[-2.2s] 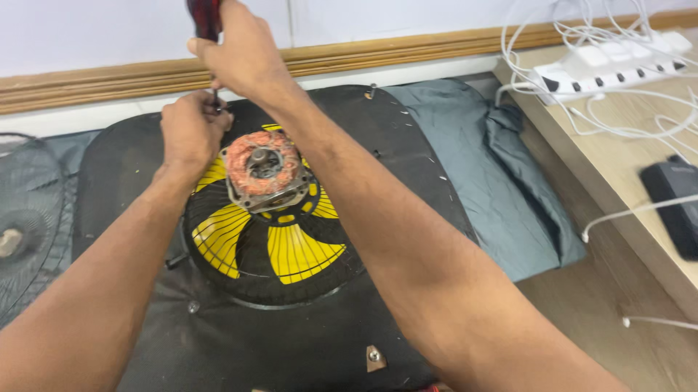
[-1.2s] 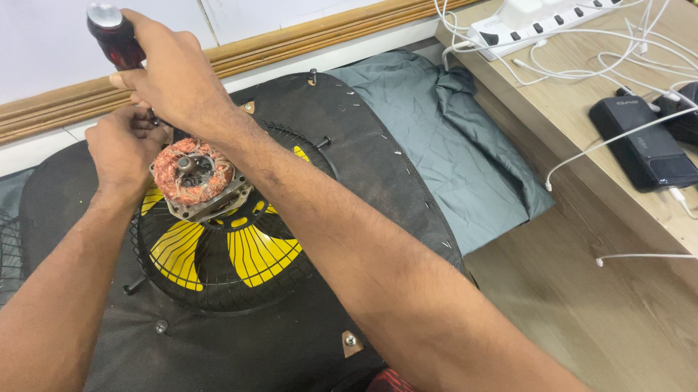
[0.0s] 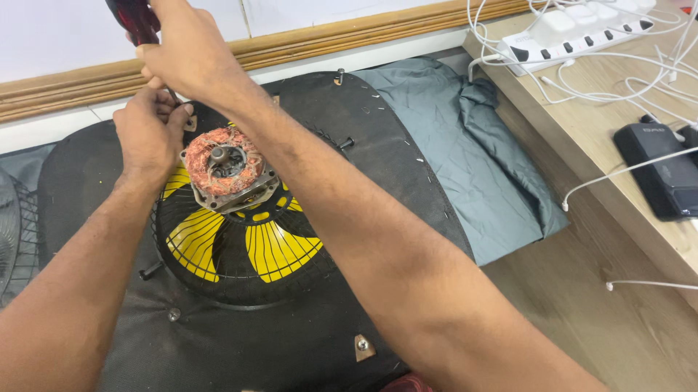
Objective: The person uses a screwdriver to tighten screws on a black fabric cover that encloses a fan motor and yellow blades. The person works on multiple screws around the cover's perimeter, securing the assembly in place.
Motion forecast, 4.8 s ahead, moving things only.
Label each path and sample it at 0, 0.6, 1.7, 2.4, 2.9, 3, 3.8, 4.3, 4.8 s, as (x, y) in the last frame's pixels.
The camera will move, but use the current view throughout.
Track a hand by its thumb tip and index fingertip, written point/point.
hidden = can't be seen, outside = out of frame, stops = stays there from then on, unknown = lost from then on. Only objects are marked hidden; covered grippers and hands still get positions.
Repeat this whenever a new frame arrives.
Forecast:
red and black screwdriver: (144, 35) (156, 64) (145, 10) (150, 7) (154, 15) (151, 15) (166, 23) (154, 5) (144, 11)
left hand: (186, 108)/(174, 104) (183, 116)/(178, 110) (184, 116)/(177, 108) (186, 116)/(176, 106) (194, 120)/(177, 109) (193, 119)/(176, 108) (205, 122)/(178, 107) stops
right hand: (136, 46)/(139, 11) (123, 29)/(135, 39) (131, 26)/(146, 9) (138, 35)/(147, 1) (145, 37)/outside (142, 36)/outside (148, 42)/(166, 15) (138, 22)/(152, 1) (138, 34)/outside

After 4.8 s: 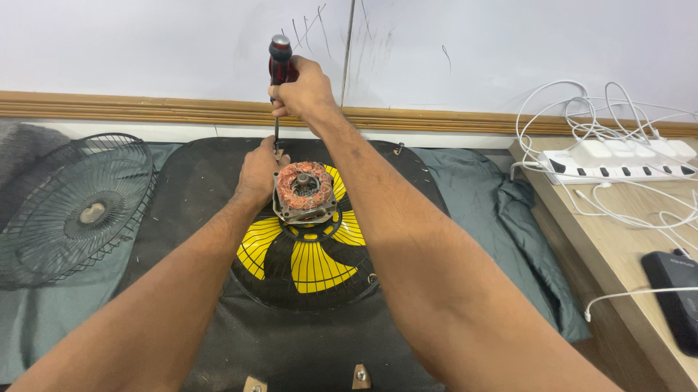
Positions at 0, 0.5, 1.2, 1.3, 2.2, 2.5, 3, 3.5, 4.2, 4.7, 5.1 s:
red and black screwdriver: (279, 76) (280, 79) (276, 81) (274, 82) (281, 84) (280, 84) (284, 84) (280, 84) (296, 87) (290, 84) (314, 80)
right hand: (271, 89)/(280, 69) (270, 88)/(277, 74) (267, 90)/(278, 60) (266, 91)/(276, 67) (263, 98)/(283, 73) (268, 97)/(283, 69) (271, 95)/(285, 74) (272, 97)/(276, 78) (276, 98)/(293, 89) (276, 92)/(288, 77) (294, 78)/(318, 68)

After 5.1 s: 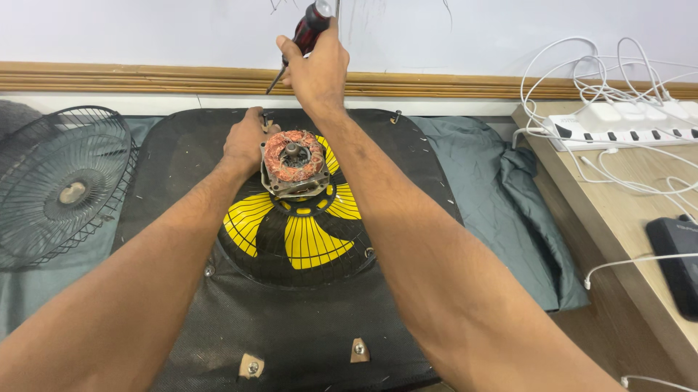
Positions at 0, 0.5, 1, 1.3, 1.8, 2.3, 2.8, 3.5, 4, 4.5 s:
red and black screwdriver: (302, 44) (279, 42) (271, 40) (269, 40) (273, 40) (266, 44) (276, 44) (265, 43) (267, 43) (276, 44)
right hand: (280, 41)/(306, 30) (259, 44)/(284, 19) (258, 52)/(272, 24) (260, 52)/(272, 28) (260, 50)/(278, 32) (261, 58)/(270, 31) (257, 55)/(280, 33) (256, 53)/(266, 27) (254, 55)/(272, 36) (259, 55)/(280, 33)

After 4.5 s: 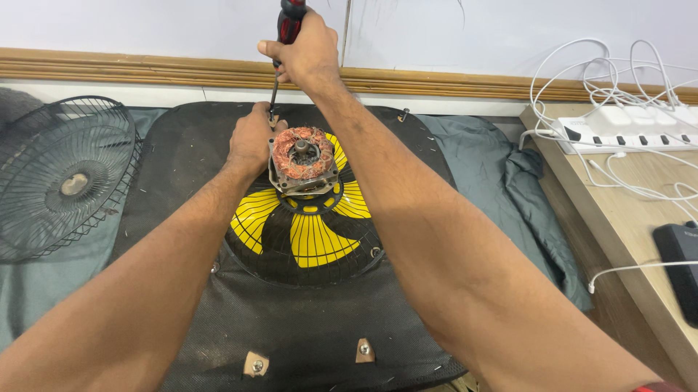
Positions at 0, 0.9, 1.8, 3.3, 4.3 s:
red and black screwdriver: (285, 37) (276, 39) (277, 40) (287, 43) (418, 134)
right hand: (266, 48)/(288, 25) (267, 53)/(277, 25) (267, 52)/(277, 26) (266, 56)/(288, 40) (398, 132)/(408, 117)

